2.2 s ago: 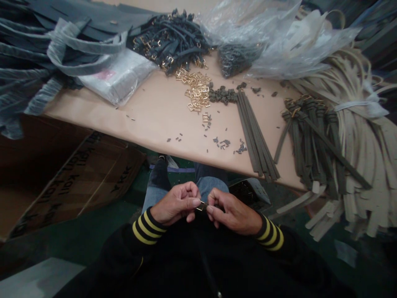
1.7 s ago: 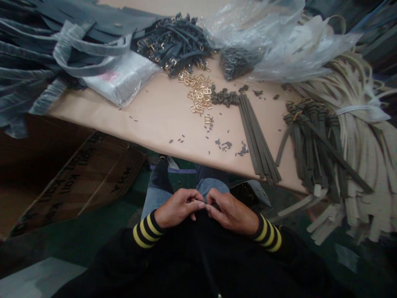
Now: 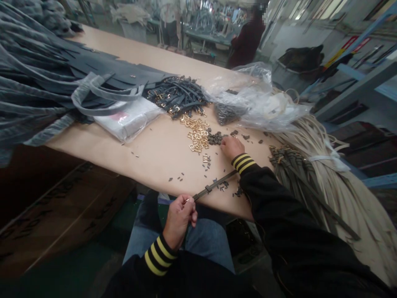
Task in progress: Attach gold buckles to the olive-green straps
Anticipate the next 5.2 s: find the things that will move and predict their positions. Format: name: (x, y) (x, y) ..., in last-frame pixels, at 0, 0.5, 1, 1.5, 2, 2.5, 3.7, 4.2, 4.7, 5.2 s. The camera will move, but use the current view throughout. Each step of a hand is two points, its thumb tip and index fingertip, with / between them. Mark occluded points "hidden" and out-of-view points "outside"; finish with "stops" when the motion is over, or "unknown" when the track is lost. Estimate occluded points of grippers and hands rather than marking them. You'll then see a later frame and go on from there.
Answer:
olive-green strap: (213, 186) (217, 188) (220, 191) (226, 195) (220, 191) (220, 191) (226, 195) (227, 194) (231, 200) (230, 195)
gold buckle: (188, 200) (196, 209) (198, 212) (196, 215) (197, 212) (197, 212) (202, 212) (199, 212) (200, 215) (201, 212)
olive keeper loop: hidden (203, 204) (206, 209) (205, 213) (206, 209) (207, 210) (207, 213) (202, 211) (202, 215) (204, 210)
left hand: (194, 197)/(193, 206) (199, 204)/(196, 210) (203, 211)/(199, 217) (202, 214)/(200, 219) (203, 211)/(201, 217) (203, 211)/(201, 218) (202, 212)/(201, 221) (198, 205)/(194, 214) (199, 204)/(196, 213) (199, 203)/(195, 210)
right hand: (224, 146)/(222, 147) (207, 205)/(208, 211) (211, 211)/(215, 217) (211, 214)/(213, 220) (210, 212)/(210, 215) (212, 209)/(208, 209) (211, 213)/(208, 217) (205, 218)/(200, 212) (204, 221)/(199, 214) (207, 212)/(204, 207)

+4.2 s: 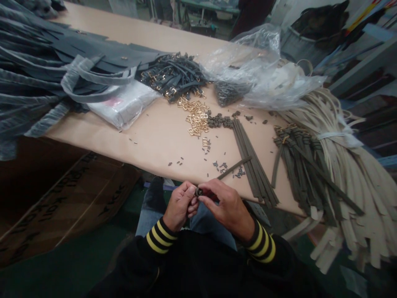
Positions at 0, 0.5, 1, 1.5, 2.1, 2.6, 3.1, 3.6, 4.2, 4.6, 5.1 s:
olive-green strap: (225, 175) (229, 180) (228, 176) (227, 174) (209, 164) (214, 157) (217, 158) (219, 158) (227, 175) (202, 208) (203, 214)
gold buckle: (197, 192) (198, 195) (199, 192) (200, 192) (197, 195) (193, 190) (188, 185) (188, 183) (183, 190) (185, 206) (187, 210)
olive keeper loop: (200, 191) (200, 195) (202, 191) (203, 191) (205, 190) (199, 181) (194, 180) (195, 179) (203, 184) (203, 204) (203, 210)
left hand: (196, 186)/(193, 195) (196, 185)/(195, 194) (196, 184)/(194, 191) (198, 189)/(201, 187) (202, 195)/(203, 194) (199, 189)/(196, 191) (196, 185)/(194, 181) (192, 182)/(192, 180) (192, 189)/(192, 190) (196, 200)/(196, 206) (198, 207)/(199, 208)
right hand: (202, 197)/(198, 193) (202, 200)/(197, 195) (205, 193)/(202, 188) (208, 192)/(207, 193) (216, 188)/(214, 188) (208, 182)/(204, 182) (202, 178)/(199, 178) (200, 179)/(197, 178) (209, 189)/(211, 189) (210, 208)/(215, 213) (207, 214)/(218, 222)

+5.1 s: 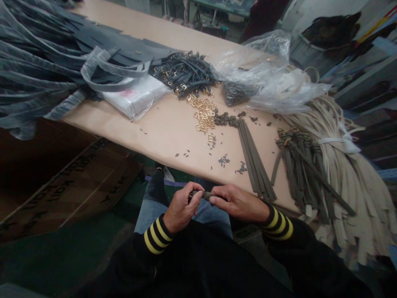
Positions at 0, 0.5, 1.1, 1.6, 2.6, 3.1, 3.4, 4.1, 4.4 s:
olive-green strap: (208, 196) (208, 198) (208, 199) (209, 199) hidden hidden (290, 166) stops
gold buckle: (192, 195) (194, 198) (197, 203) (206, 199) hidden hidden hidden hidden hidden
olive-green strap: hidden hidden hidden hidden (256, 162) (255, 162) (217, 181) (217, 206) (219, 187)
left hand: (202, 193)/(203, 195) (205, 194)/(204, 199) (209, 200)/(210, 200) (216, 201)/(214, 203) (210, 149)/(211, 148) (210, 148)/(210, 148) (207, 163)/(202, 173) (198, 175)/(191, 184) (187, 178)/(180, 184)
right hand: (211, 199)/(221, 207) (214, 203)/(216, 213) (207, 208)/(216, 218) (217, 203)/(214, 209) (251, 134)/(250, 136) (252, 137)/(250, 139) (219, 187)/(220, 186) (209, 193)/(207, 189) (234, 200)/(224, 194)

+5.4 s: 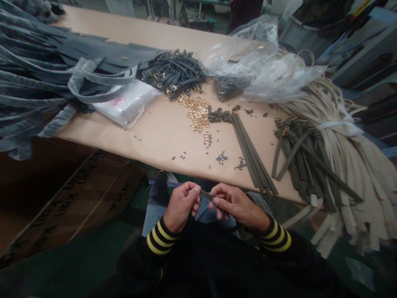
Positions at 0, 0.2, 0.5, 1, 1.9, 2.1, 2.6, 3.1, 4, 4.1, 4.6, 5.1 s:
olive-green strap: (210, 197) (209, 200) (207, 202) (207, 198) (204, 193) (205, 194) (214, 198) (228, 201) (223, 153) (223, 154) (243, 152) (232, 166)
olive keeper loop: hidden hidden hidden hidden hidden hidden hidden hidden hidden hidden (233, 147) (219, 171)
left hand: (201, 185)/(197, 193) (202, 186)/(198, 195) (206, 190)/(203, 196) (207, 200)/(212, 203) (194, 187)/(199, 185) (200, 186)/(202, 189) (203, 192)/(202, 190) (208, 178)/(206, 180) (213, 117)/(212, 119) (212, 117)/(213, 118) (234, 143)/(230, 149) (222, 169)/(219, 172)
right hand: (211, 199)/(212, 199) (209, 203)/(213, 204) (208, 205)/(207, 205) (207, 199)/(205, 200) (210, 198)/(210, 197) (211, 198)/(211, 197) (219, 205)/(214, 204) (214, 186)/(213, 191) (225, 153)/(223, 160) (224, 154)/(223, 160) (236, 155)/(231, 157) (222, 170)/(223, 175)

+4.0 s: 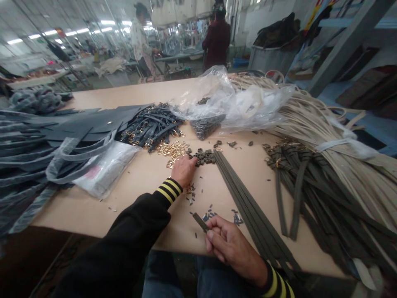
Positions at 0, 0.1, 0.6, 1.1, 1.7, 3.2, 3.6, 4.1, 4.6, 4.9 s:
olive-green strap: (205, 226) (204, 227) (226, 226) (217, 250) (219, 280) (203, 283) (205, 291) (207, 284) (212, 231) (214, 229)
olive keeper loop: hidden hidden (211, 222) (201, 263) (199, 292) (197, 279) (200, 288) (195, 279) (208, 224) (209, 221)
gold buckle: (191, 190) (191, 190) (191, 190) (191, 190) (191, 190) (191, 190) (191, 190) (191, 190) (191, 190) (194, 207)
left hand: (194, 165)/(195, 165) (194, 165)/(196, 164) (210, 218)/(208, 224) (202, 264)/(202, 261) outside/(200, 289) (194, 292)/(198, 281) (198, 293)/(196, 291) (191, 276)/(192, 288) (189, 197)/(193, 195) (189, 192)/(192, 195)
right hand: (204, 230)/(207, 234) (204, 231)/(208, 235) (215, 237)/(213, 234) (203, 264)/(208, 266) (199, 293)/(206, 296) (205, 292)/outside (201, 295)/outside (199, 287)/outside (212, 236)/(212, 244) (213, 235)/(212, 241)

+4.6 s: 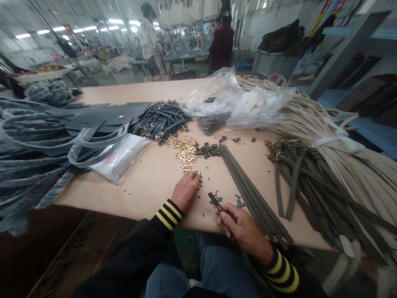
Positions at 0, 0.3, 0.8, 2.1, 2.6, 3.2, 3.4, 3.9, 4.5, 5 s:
olive-green strap: (219, 208) (220, 206) (225, 221) (217, 250) (223, 287) (215, 290) (213, 288) (212, 292) (210, 289) (208, 289)
olive keeper loop: (215, 202) (216, 200) (227, 227) hidden hidden hidden hidden hidden hidden hidden
gold buckle: (197, 174) (201, 188) (210, 222) (210, 264) (214, 283) (222, 291) (222, 289) (219, 291) (219, 289) (217, 292)
left hand: (198, 181)/(201, 180) (197, 177)/(200, 181) (212, 219)/(209, 225) (204, 264)/(205, 273) (207, 279)/(206, 285) (218, 285)/(217, 296) (218, 283)/(218, 295) (208, 281)/(209, 285) (205, 276)/(204, 278) (212, 285)/(206, 280)
right hand: (219, 210)/(218, 219) (220, 210)/(218, 216) (214, 230)/(213, 229) (219, 253)/(220, 262) (221, 286)/outside (220, 290)/(217, 279) (218, 295)/(213, 289) (219, 293)/(217, 296) (218, 293)/(217, 296) (217, 297)/(214, 294)

